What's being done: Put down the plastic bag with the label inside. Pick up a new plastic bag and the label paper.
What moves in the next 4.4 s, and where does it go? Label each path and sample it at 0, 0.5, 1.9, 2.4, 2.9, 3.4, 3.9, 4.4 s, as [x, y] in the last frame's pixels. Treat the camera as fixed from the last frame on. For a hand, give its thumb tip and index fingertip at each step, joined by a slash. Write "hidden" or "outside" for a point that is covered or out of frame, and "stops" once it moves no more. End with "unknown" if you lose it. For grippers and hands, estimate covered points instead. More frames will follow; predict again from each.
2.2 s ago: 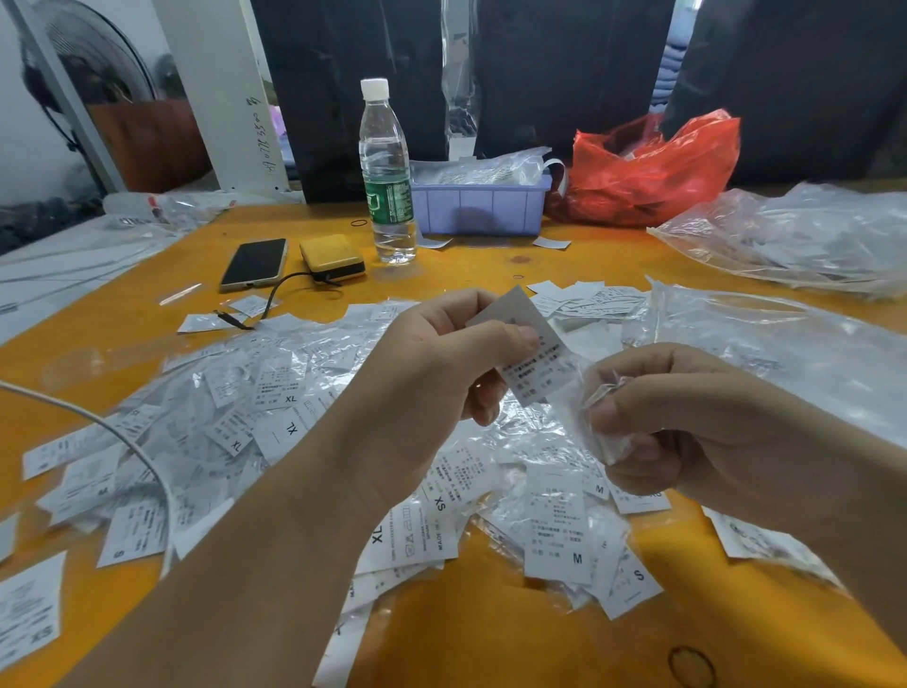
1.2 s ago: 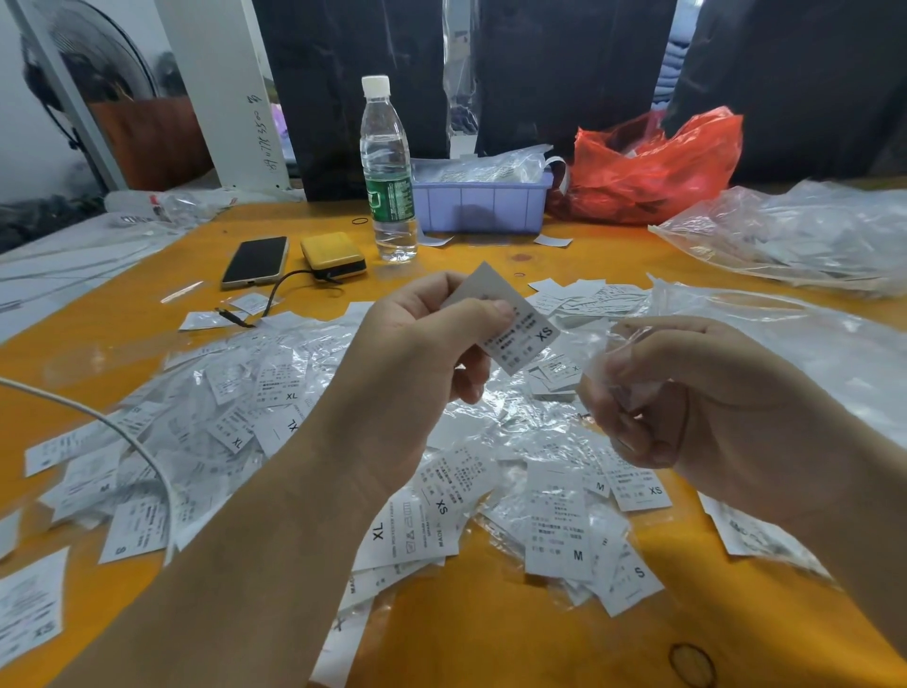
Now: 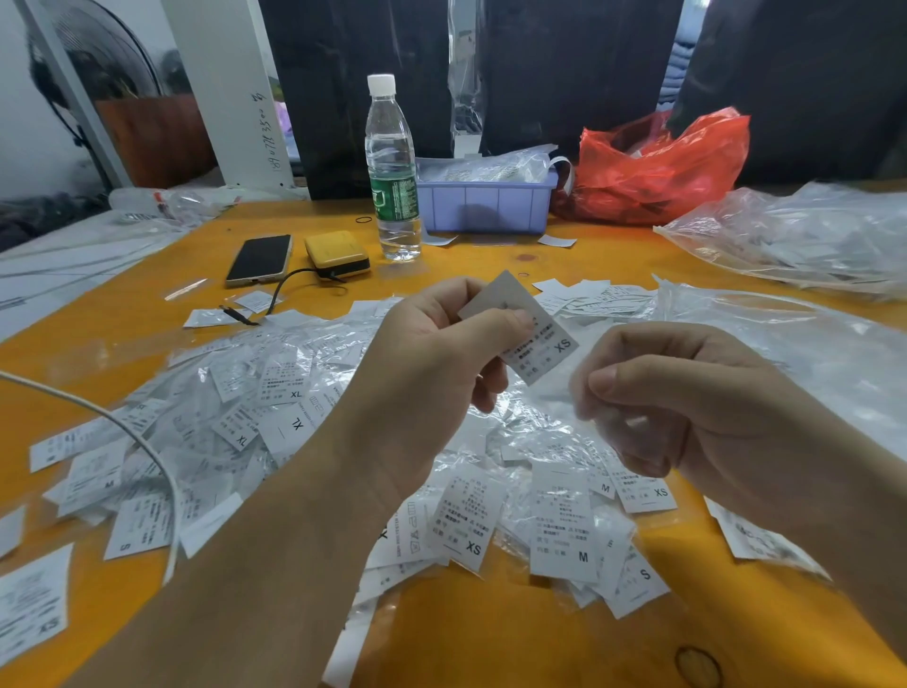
white XS paper label: [519, 328] [539, 338] [553, 384] [547, 420] [616, 527] stops
small clear plastic bag: [612, 404] [611, 402] [560, 390] [547, 420] [617, 525] stops
left hand: [532, 325]/[543, 337] [550, 331]/[559, 338] [517, 346]/[528, 368] [539, 400]/[542, 375] [575, 408]/[571, 404] [515, 397]/[517, 355] [506, 398]/[531, 377] [517, 382]/[540, 382]
right hand: [593, 399]/[591, 425] [585, 381]/[587, 416] [568, 395]/[568, 393] [594, 362]/[592, 342] [625, 367]/[605, 379] [608, 415]/[570, 406] [590, 402]/[549, 365] [582, 392]/[544, 373]

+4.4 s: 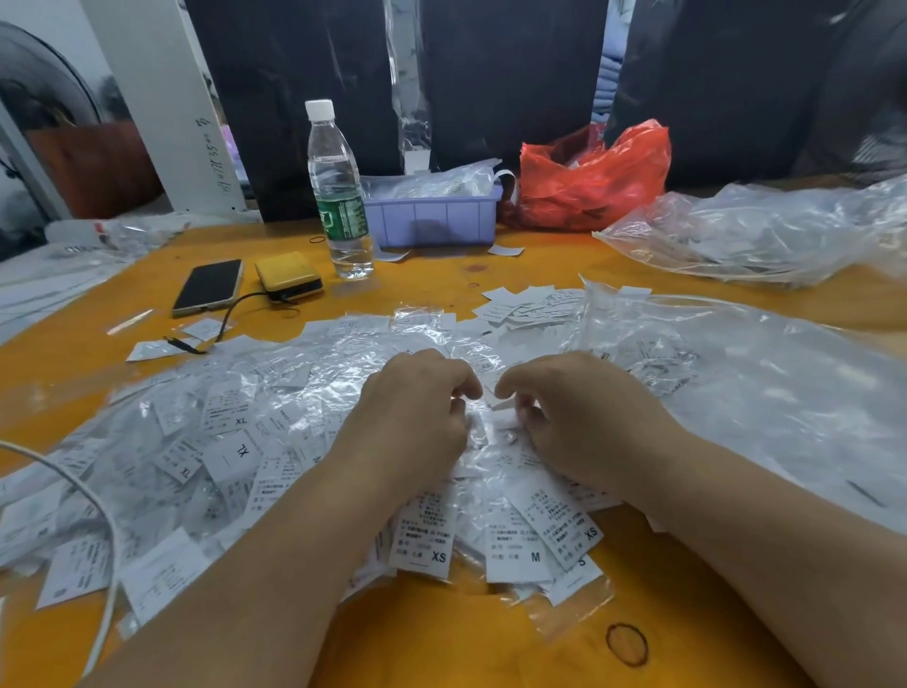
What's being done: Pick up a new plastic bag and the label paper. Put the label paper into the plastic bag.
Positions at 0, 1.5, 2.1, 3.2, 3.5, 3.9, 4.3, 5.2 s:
white XS paper label: [505, 403] [509, 390] [499, 356] [543, 387] [540, 394] [520, 383] [485, 374] [406, 355]
small clear plastic bag: hidden hidden hidden hidden hidden [609, 391] [536, 386] [480, 353]
left hand: [460, 391]/[483, 388] [481, 370]/[471, 378] [509, 356]/[516, 381] [544, 391]/[541, 410] [549, 397]/[539, 415] [519, 382]/[538, 384] [473, 379]/[513, 389] [459, 333]/[458, 356]
right hand: [522, 394]/[487, 380] [498, 401]/[490, 386] [502, 366]/[477, 356] [695, 427]/[651, 397] [693, 432]/[686, 434] [593, 373]/[582, 339] [527, 370]/[535, 333] [547, 370]/[565, 338]

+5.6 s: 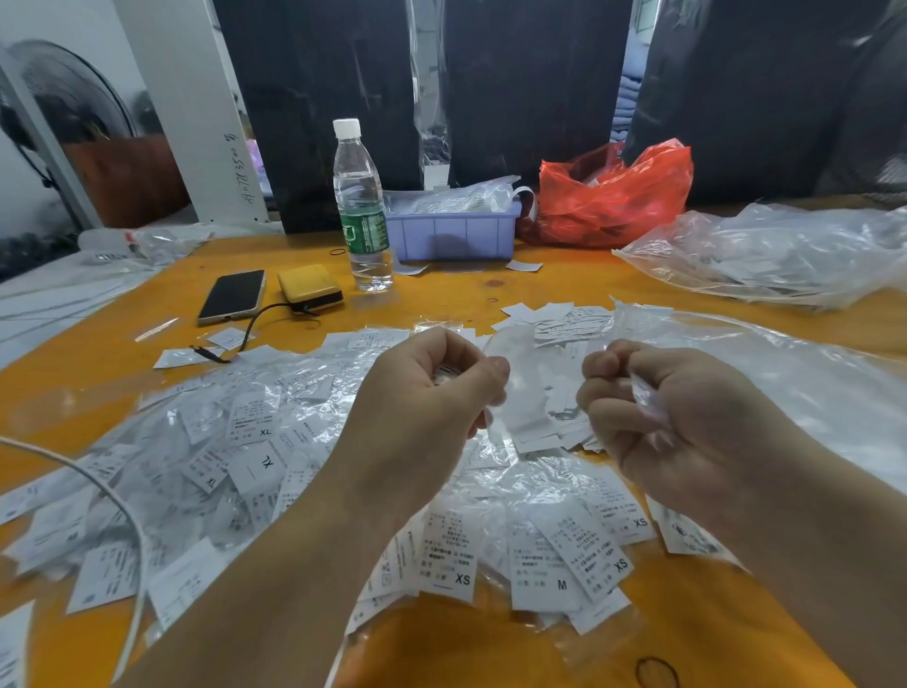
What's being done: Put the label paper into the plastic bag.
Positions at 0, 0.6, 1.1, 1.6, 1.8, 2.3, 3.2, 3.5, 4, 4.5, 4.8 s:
white XS paper label: [446, 376] [457, 380] [453, 363] [452, 355] [451, 353] [509, 407] [471, 332] [451, 342] [454, 337] [463, 310] [474, 318]
small clear plastic bag: [517, 376] [523, 420] [528, 391] [527, 400] [546, 403] [548, 355] [509, 423] [521, 370] [533, 401] [533, 409] [533, 399]
small clear plastic bag: [645, 404] [632, 436] [619, 466] [621, 479] [625, 481] [622, 457] [632, 485] [641, 474] [627, 483] [620, 492] [618, 485]
left hand: [501, 361]/[496, 380] [527, 398]/[517, 395] [506, 381]/[505, 350] [499, 345]/[499, 342] [454, 354]/[483, 326] [529, 363]/[549, 415] [501, 376]/[514, 382] [494, 372]/[497, 361] [448, 342]/[485, 307] [473, 340]/[487, 328] [473, 342]/[495, 337]
right hand: [601, 390]/[618, 356] [520, 395]/[526, 399] [524, 423]/[531, 381] [530, 412]/[531, 424] [534, 405]/[539, 414] [552, 364]/[534, 363] [529, 439]/[504, 411] [528, 414]/[506, 368] [508, 423]/[510, 440] [511, 407]/[512, 448] [512, 407]/[508, 430]

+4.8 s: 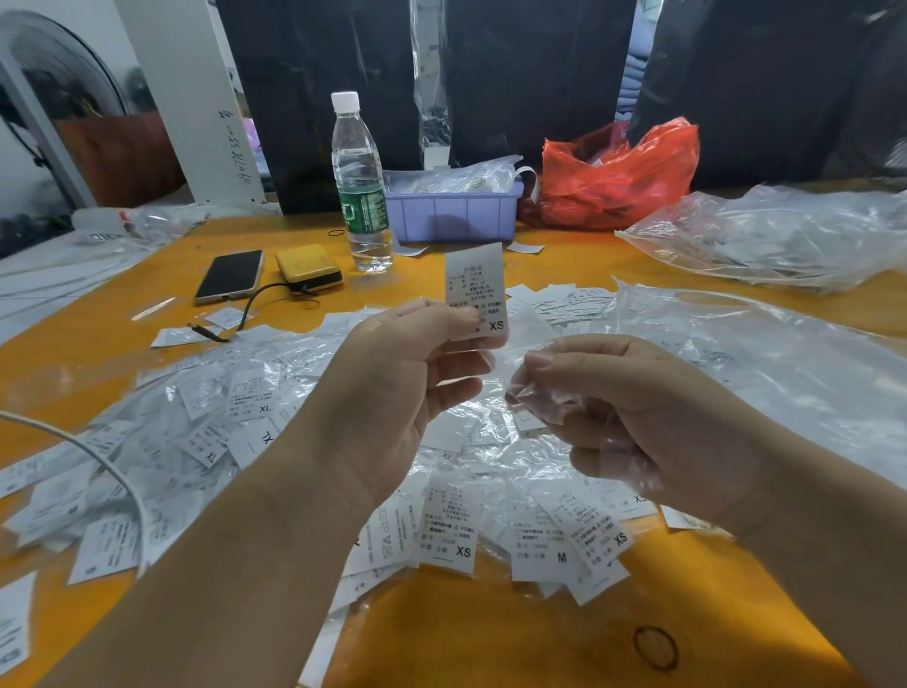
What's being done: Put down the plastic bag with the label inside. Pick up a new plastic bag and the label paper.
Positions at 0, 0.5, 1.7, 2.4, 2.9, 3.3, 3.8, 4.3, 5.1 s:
white XS paper label: [476, 292] [497, 291] [501, 288] [528, 318] [513, 339] [523, 348] [553, 406] [536, 448] hidden
small clear plastic bag: [536, 372] [532, 373] [530, 371] [536, 394] [538, 407] [543, 391] [552, 399] [533, 434] hidden
small clear plastic bag: [621, 457] [629, 457] [616, 457] [606, 448] [601, 447] [600, 434] hidden hidden hidden
left hand: [475, 316]/[497, 311] [499, 319]/[513, 323] [505, 316]/[525, 314] [533, 353]/[537, 351] [519, 341]/[523, 350] [498, 308]/[511, 301] [537, 326]/[552, 348] [515, 393]/[538, 376] [416, 357]/[410, 352]
right hand: [515, 379]/[510, 404] [530, 378]/[527, 394] [525, 378]/[529, 414] [517, 388]/[538, 417] [515, 388]/[525, 415] [513, 367]/[534, 407] [523, 364]/[524, 392] [525, 355]/[536, 388] [533, 364]/[539, 384]

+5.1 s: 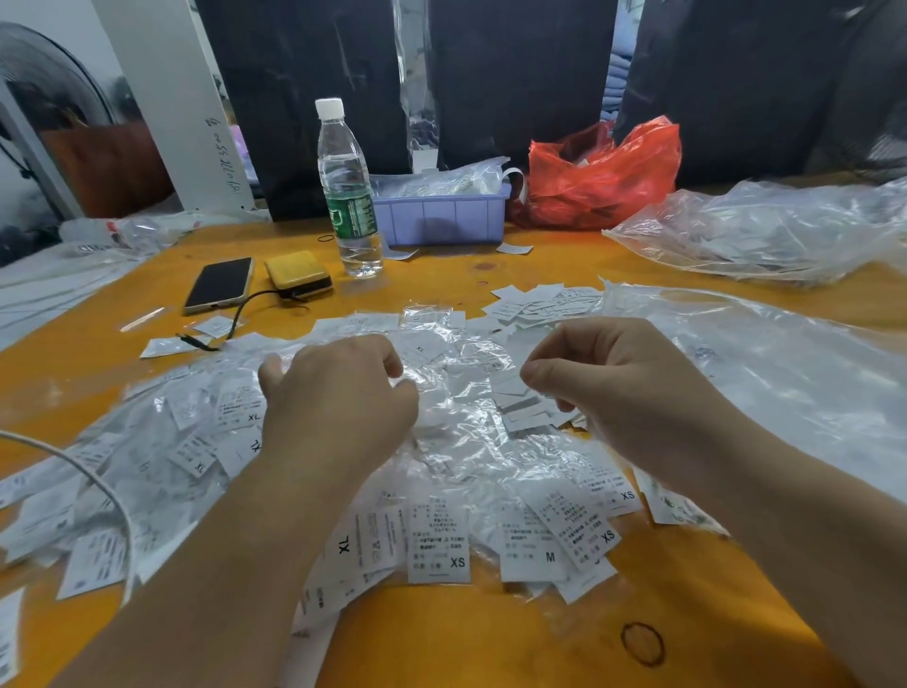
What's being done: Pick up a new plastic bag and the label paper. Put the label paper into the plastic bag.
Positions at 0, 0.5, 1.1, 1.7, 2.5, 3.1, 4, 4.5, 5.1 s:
white S paper label: [519, 397] [519, 397] [513, 412] [481, 368] [475, 386] [470, 368] [463, 340] [457, 345] [479, 397]
small clear plastic bag: hidden hidden hidden [608, 441] [546, 403] [518, 341] [558, 334] [553, 339] [547, 393]
left hand: [405, 361]/[399, 356] [451, 389]/[455, 372] [486, 386]/[489, 370] [492, 360]/[495, 347] [537, 385]/[543, 406] [494, 353]/[495, 372] [491, 358]/[496, 333] [464, 344]/[479, 318] [512, 346]/[523, 384]
right hand: [519, 366]/[525, 385] [514, 400]/[505, 402] [515, 383]/[513, 399] [532, 342]/[512, 359] [499, 332]/[488, 327] [530, 340]/[537, 344] [528, 358]/[548, 327] [518, 380]/[528, 363] [527, 413]/[543, 422]

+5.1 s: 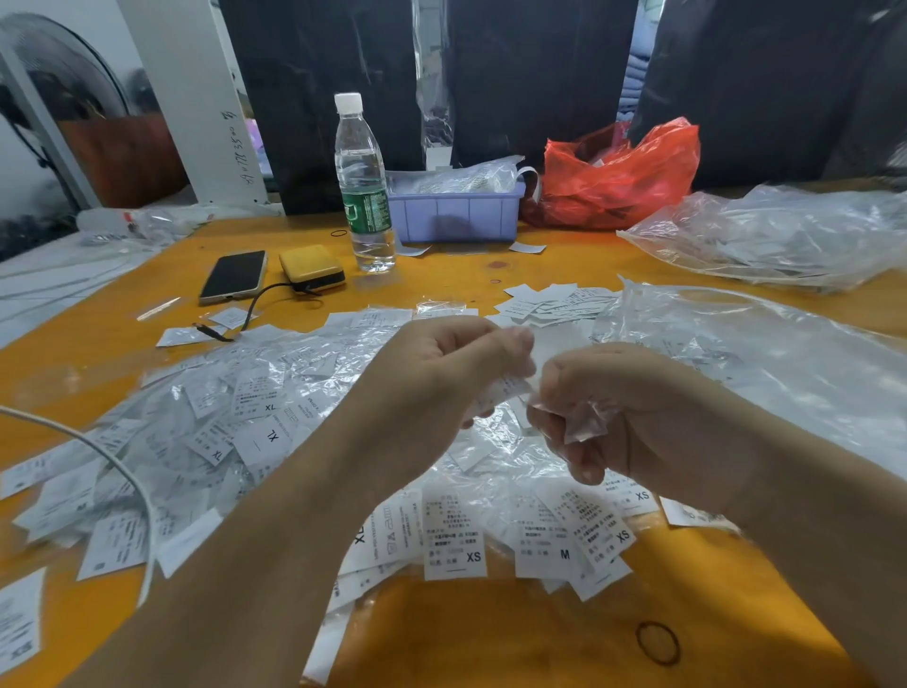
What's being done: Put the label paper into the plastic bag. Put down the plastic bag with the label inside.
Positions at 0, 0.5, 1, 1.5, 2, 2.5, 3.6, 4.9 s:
white S paper label: [499, 393] [492, 368] [486, 344] [487, 340] [477, 336] [482, 336] [498, 355] [543, 333]
small clear plastic bag: [567, 390] [541, 357] [583, 327] [568, 343] [557, 345] [565, 344] [556, 342] [551, 334]
left hand: [533, 342]/[541, 381] [551, 368]/[538, 394] [518, 348]/[525, 326] [517, 342]/[524, 338] [508, 332]/[510, 331] [512, 331]/[511, 332] [515, 343]/[522, 339] [478, 338]/[496, 338]
right hand: [546, 410]/[562, 419] [540, 372]/[527, 364] [559, 337]/[571, 359] [549, 353]/[550, 376] [541, 364]/[542, 379] [551, 347]/[549, 360] [539, 373]/[528, 370] [535, 371]/[514, 357]

